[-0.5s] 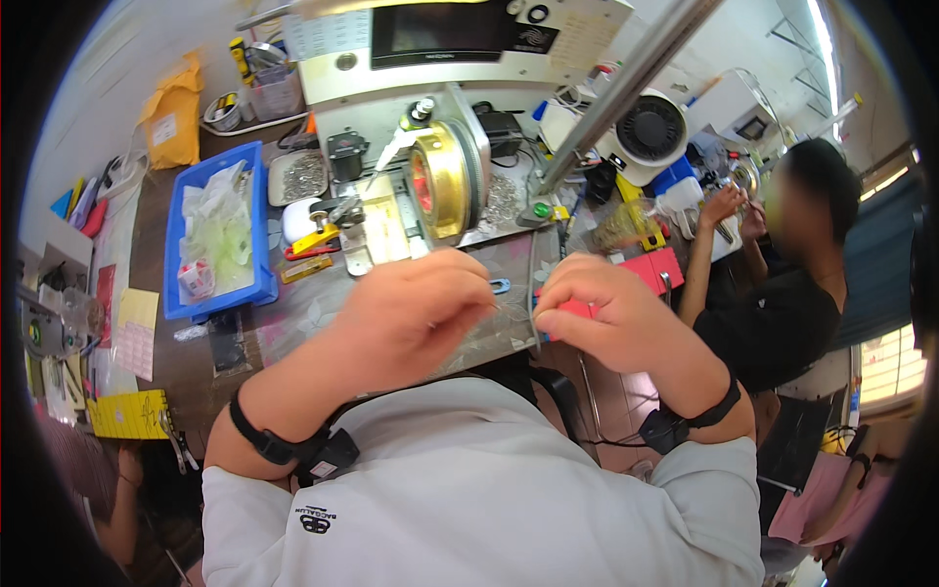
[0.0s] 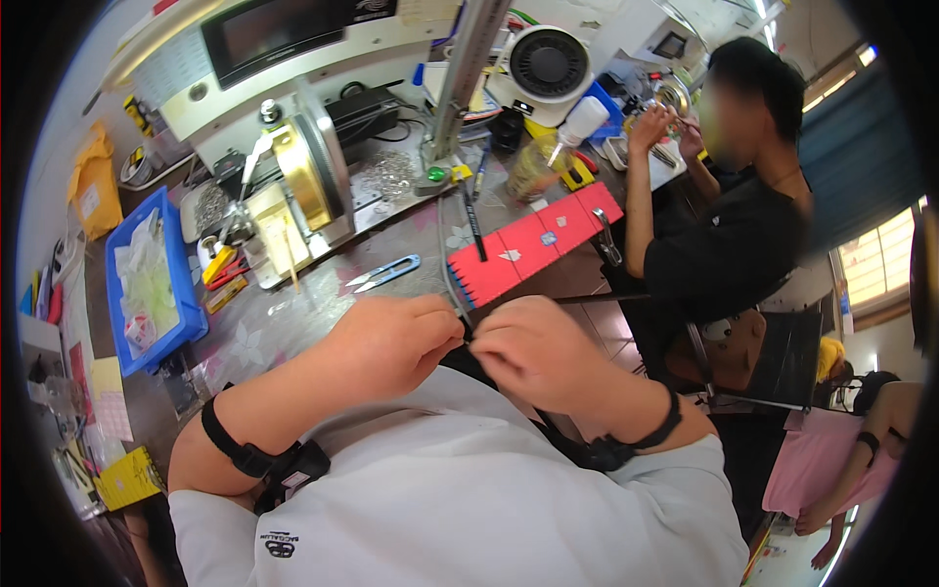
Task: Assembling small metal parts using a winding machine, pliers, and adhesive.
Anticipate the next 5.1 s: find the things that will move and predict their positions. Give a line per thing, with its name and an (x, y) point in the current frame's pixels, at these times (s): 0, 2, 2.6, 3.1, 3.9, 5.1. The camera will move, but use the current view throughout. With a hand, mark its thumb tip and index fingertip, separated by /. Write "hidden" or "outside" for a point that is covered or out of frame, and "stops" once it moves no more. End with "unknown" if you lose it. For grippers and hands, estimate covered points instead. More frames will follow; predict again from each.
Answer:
black wrist camera with strap: (609, 452) (678, 417) (645, 437) (641, 419) (635, 389) (517, 305)
black wrist camera with strap and white label: (291, 468) (280, 537) outside outside outside (322, 544)
left hand: (440, 345)/(445, 338) (323, 440)/(314, 413) (456, 571)/(453, 557) unknown
right hand: (485, 356)/(486, 346) (662, 263)/(660, 251) (611, 57)/(574, 44) unknown

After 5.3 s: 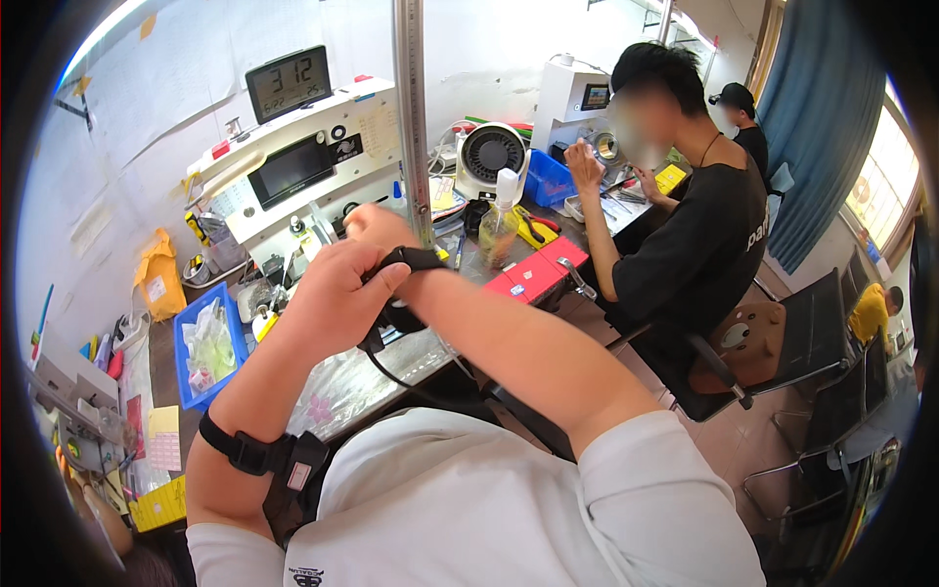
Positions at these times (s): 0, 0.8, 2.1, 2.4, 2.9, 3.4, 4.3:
black wrist camera with strap: (396, 293) (425, 306) (418, 300) stops
black wrist camera with strap and white label: (293, 462) (325, 496) (255, 452) (256, 445) (236, 423) (208, 412) (292, 577)
left hand: (396, 270)/(385, 282) (426, 292)/(425, 311) (225, 208)/(233, 216) (213, 227)/(224, 239) (251, 313)/(252, 320) (221, 395)/(225, 389) outside/(290, 564)
right hand: (361, 223)/(360, 221) (422, 368)/(432, 301) (268, 477)/(252, 437) (266, 465)/(242, 424) (247, 441)/(229, 412) (215, 427)/(204, 400) (213, 396)/(241, 323)

